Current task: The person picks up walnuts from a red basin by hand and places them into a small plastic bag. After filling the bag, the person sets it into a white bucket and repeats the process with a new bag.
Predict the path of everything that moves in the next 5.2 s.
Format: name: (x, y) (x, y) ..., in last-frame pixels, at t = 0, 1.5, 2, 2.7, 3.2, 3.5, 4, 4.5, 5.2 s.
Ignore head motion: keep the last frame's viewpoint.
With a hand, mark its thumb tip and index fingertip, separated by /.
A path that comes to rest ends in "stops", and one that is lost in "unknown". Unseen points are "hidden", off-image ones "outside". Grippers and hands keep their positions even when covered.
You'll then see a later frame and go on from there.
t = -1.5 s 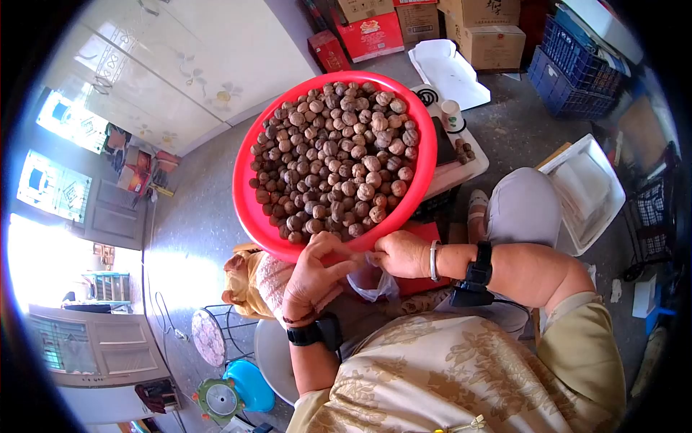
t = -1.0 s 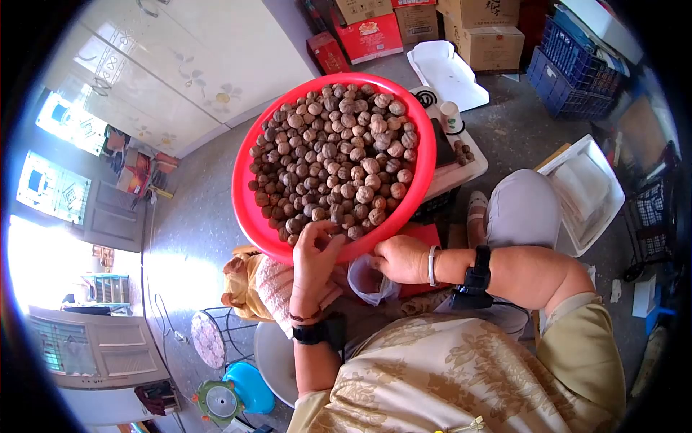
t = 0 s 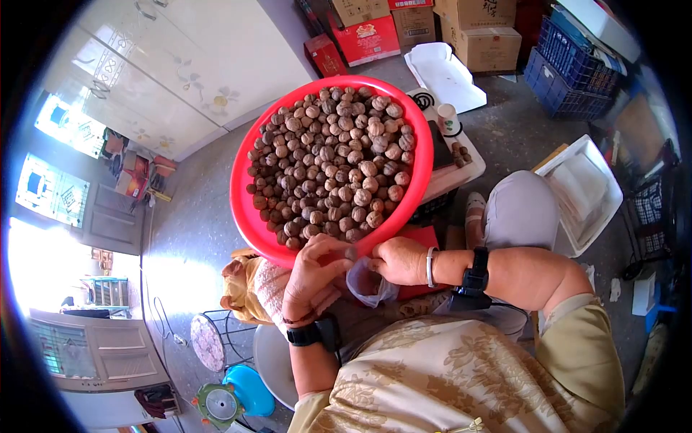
brown walnut: hidden (316, 234) (351, 263) hidden hidden hidden hidden hidden hidden
brown walnut: hidden hidden hidden hidden (319, 232) (325, 230) (347, 259) hidden hidden
left hand: (348, 260)/(347, 244) (313, 232)/(312, 232) (348, 269)/(344, 253) (316, 239)/(311, 233) (329, 229)/(318, 224) (320, 233)/(315, 231) (339, 261)/(336, 249) (329, 246)/(326, 235) (330, 236)/(325, 236)

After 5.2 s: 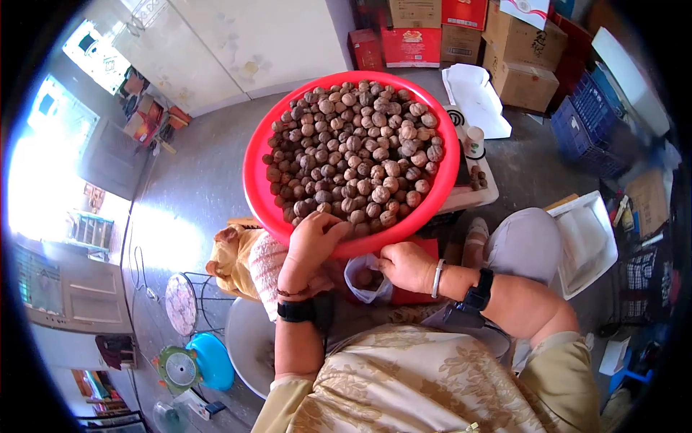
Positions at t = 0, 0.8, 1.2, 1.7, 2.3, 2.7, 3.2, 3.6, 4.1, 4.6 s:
brown walnut: hidden hidden hidden hidden hidden hidden hidden hidden (316, 224) (334, 240)
left hand: (343, 225)/(337, 224) (350, 254)/(349, 244) (298, 207)/(290, 196) (306, 208)/(294, 198) (311, 210)/(302, 199) (328, 240)/(325, 227) (328, 241)/(325, 233) (323, 226)/(309, 229) (325, 227)/(308, 228) (331, 245)/(324, 232)

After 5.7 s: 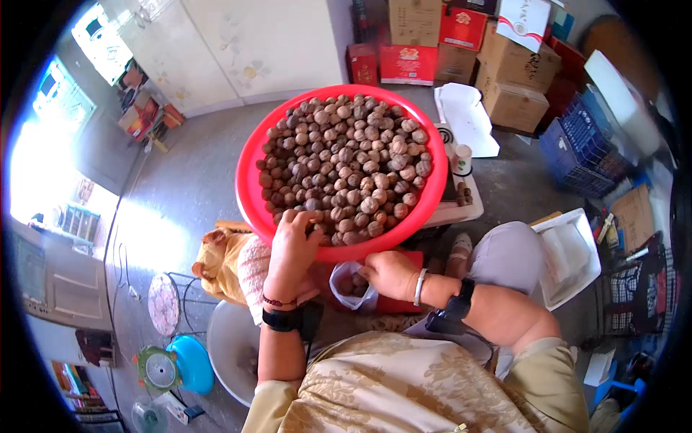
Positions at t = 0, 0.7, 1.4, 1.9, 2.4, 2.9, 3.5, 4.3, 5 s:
brown walnut: (319, 227) (321, 222) (341, 267) hidden hidden hidden hidden hidden hidden
brown walnut: hidden hidden hidden hidden (335, 214) (332, 230) hidden hidden hidden
brown walnut: hidden hidden hidden hidden hidden hidden hidden (340, 223) (338, 256)
left hand: (317, 227)/(314, 211) (320, 217)/(317, 213) (338, 269)/(338, 259) (328, 228)/(328, 215) (331, 219)/(333, 203) (329, 234)/(328, 221) (338, 268)/(340, 252) (346, 222)/(341, 217) (337, 255)/(337, 248)

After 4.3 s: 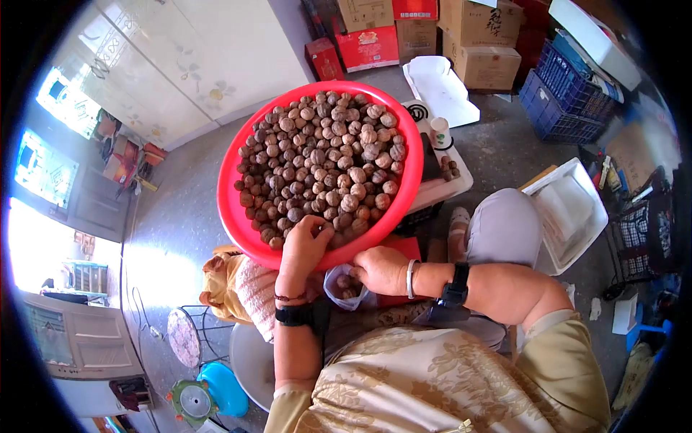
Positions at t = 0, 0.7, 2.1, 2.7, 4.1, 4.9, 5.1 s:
brown walnut: (323, 227) (323, 263) hidden hidden hidden hidden hidden
left hand: (328, 226)/(323, 221) (321, 263)/(321, 255) (327, 240)/(324, 235) (329, 283)/(322, 273) (312, 281)/(318, 284) (276, 240)/(265, 237) (277, 239)/(266, 240)
right hand: (350, 267)/(357, 267) (348, 268)/(363, 269) (350, 268)/(359, 268) (350, 267)/(363, 266) (353, 282)/(365, 283) (354, 280)/(363, 277) (353, 277)/(361, 275)

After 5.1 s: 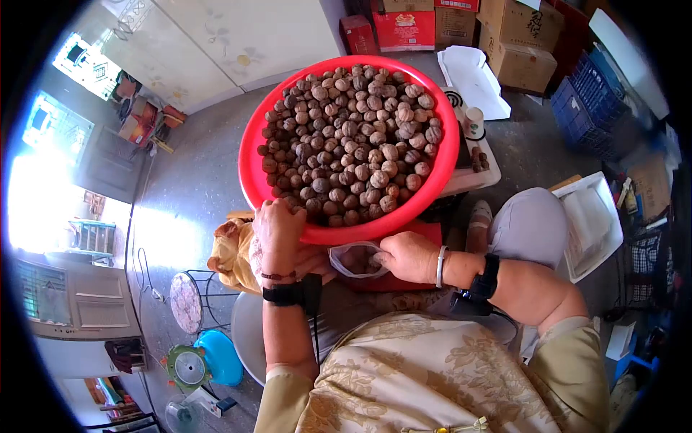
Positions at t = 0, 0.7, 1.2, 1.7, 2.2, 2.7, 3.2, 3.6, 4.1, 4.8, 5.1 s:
brown walnut: (292, 204) (342, 247) hidden hidden hidden hidden hidden hidden hidden hidden hidden
brown walnut: hidden hidden hidden (314, 204) (333, 225) hidden hidden hidden hidden hidden hidden
brown walnut: hidden hidden hidden hidden hidden hidden hidden (291, 203) (289, 201) (336, 257) hidden
left hand: (300, 208)/(287, 208) (338, 248)/(334, 236) (310, 215)/(305, 206) (314, 206)/(307, 193) (329, 235)/(327, 219) (345, 252)/(345, 231) (326, 238)/(326, 227) (285, 213)/(282, 206) (293, 206)/(280, 199) (341, 261)/(342, 241) (334, 271)/(338, 246)

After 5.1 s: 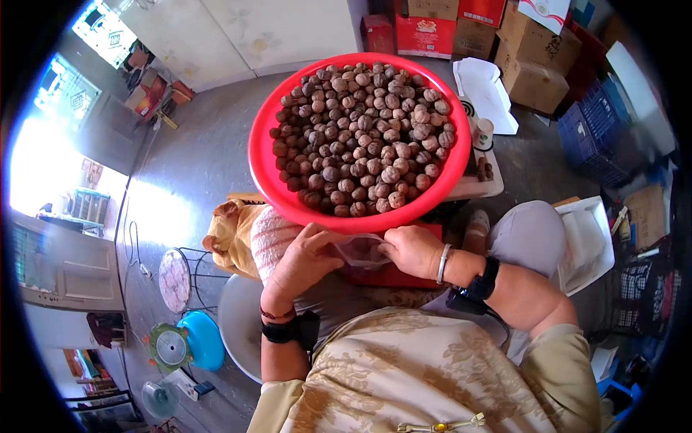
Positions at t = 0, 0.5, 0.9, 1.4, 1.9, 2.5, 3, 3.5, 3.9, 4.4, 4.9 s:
small clear plastic bag: (361, 252) (362, 256) (359, 258) (362, 256) (368, 255) (202, 293) (247, 334) (261, 337) (261, 337) hidden hidden
left hand: (339, 259)/(347, 234) (340, 256)/(336, 248) (344, 257)/(342, 247) (346, 258)/(348, 251) (350, 261)/(348, 256) (188, 297)/(190, 297) (234, 332)/(240, 335) (266, 351)/(269, 350) (264, 343)/(265, 341) (236, 248)/(233, 242) (268, 222)/(264, 217)
right hand: (382, 246)/(388, 245) (379, 254)/(390, 249) (385, 254)/(386, 249) (378, 250)/(381, 250) (364, 257)/(366, 254) (376, 276)/(380, 265) (396, 260)/(400, 252) (405, 250)/(406, 244) (396, 252)/(401, 245) (398, 261)/(401, 255) (514, 180)/(516, 184)

